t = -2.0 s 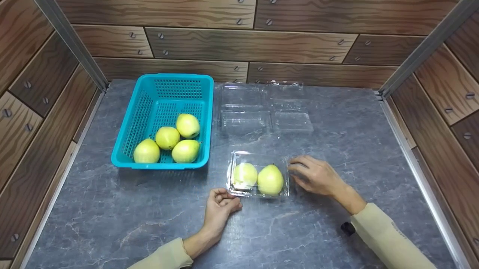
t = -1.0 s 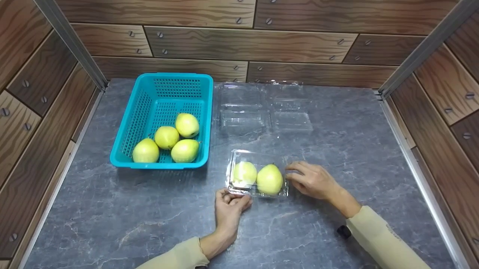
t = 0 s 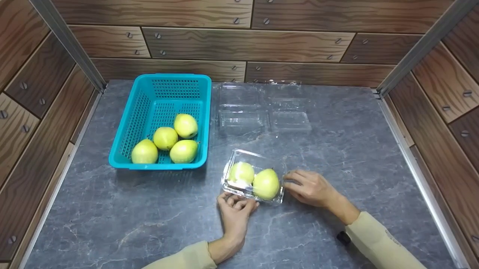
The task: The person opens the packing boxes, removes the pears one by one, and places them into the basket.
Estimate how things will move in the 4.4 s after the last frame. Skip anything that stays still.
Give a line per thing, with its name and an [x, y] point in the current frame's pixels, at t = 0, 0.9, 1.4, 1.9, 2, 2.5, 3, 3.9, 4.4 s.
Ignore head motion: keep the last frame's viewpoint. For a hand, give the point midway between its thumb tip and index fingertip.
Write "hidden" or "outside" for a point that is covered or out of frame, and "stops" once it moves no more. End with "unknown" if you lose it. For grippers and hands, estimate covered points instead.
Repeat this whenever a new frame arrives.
right hand: [290, 187] [289, 192] stops

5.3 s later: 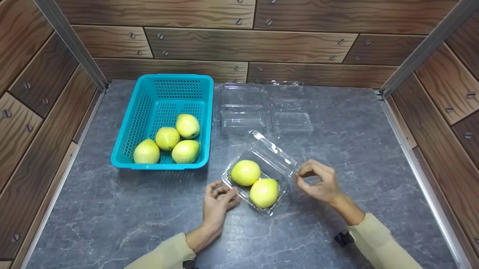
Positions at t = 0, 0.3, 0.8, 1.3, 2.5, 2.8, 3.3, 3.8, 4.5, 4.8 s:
left hand: [237, 187] [232, 180] [234, 171] [237, 168] [237, 182] [236, 187] [235, 195] [235, 201] stops
right hand: [304, 178] [306, 176] [306, 172] [308, 170] [301, 156] [297, 154] [291, 153] [286, 154] [283, 155] [282, 156]

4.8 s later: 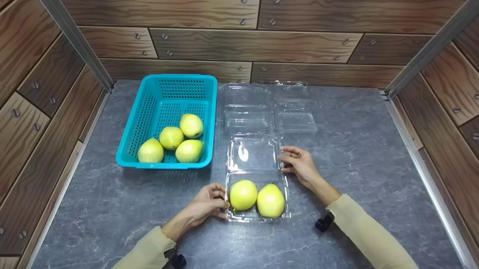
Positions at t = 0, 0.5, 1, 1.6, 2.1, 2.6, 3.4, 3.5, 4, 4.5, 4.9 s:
yellow-green pear: [243, 195] [243, 195] [243, 195] [243, 195] [243, 195] [243, 195] [243, 195] [243, 195] [241, 186] stops
left hand: [236, 202] [233, 196] [233, 191] [233, 191] [234, 191] [233, 189] [246, 191] [248, 191] [255, 191] stops
right hand: [285, 156] [283, 155] [285, 155] [286, 172] [286, 179] stops

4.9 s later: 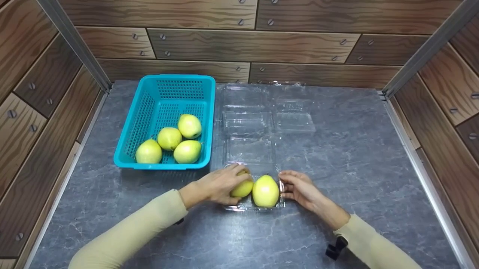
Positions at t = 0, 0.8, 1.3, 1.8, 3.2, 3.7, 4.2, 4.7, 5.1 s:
yellow-green pear: [239, 184] [227, 170] [203, 146] [176, 129] [154, 123] [155, 128] stops
left hand: [253, 192] [241, 178] [218, 154] [192, 136] [171, 126] [173, 130] [172, 129] [182, 126] [206, 133]

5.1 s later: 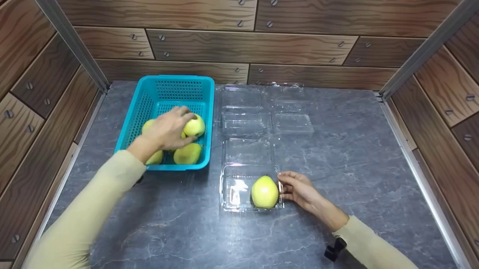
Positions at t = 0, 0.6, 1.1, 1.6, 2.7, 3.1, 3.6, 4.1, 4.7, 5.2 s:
yellow-green pear: [264, 192] [264, 192] [264, 192] [264, 192] [265, 192] [265, 191] [264, 189] [253, 178] [228, 145] [198, 118]
left hand: [205, 133] [242, 161] [261, 185] [271, 196] [278, 198] [278, 198] [276, 195] [265, 185] [241, 154] [213, 123]

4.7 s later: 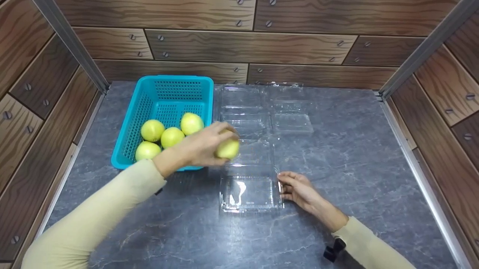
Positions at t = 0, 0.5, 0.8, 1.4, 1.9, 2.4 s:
yellow-green pear: [227, 146] [197, 118] [183, 106] [173, 108] [173, 113] [173, 117]
left hand: [240, 154] [212, 123] [198, 112] [188, 111] [188, 116] [188, 119]

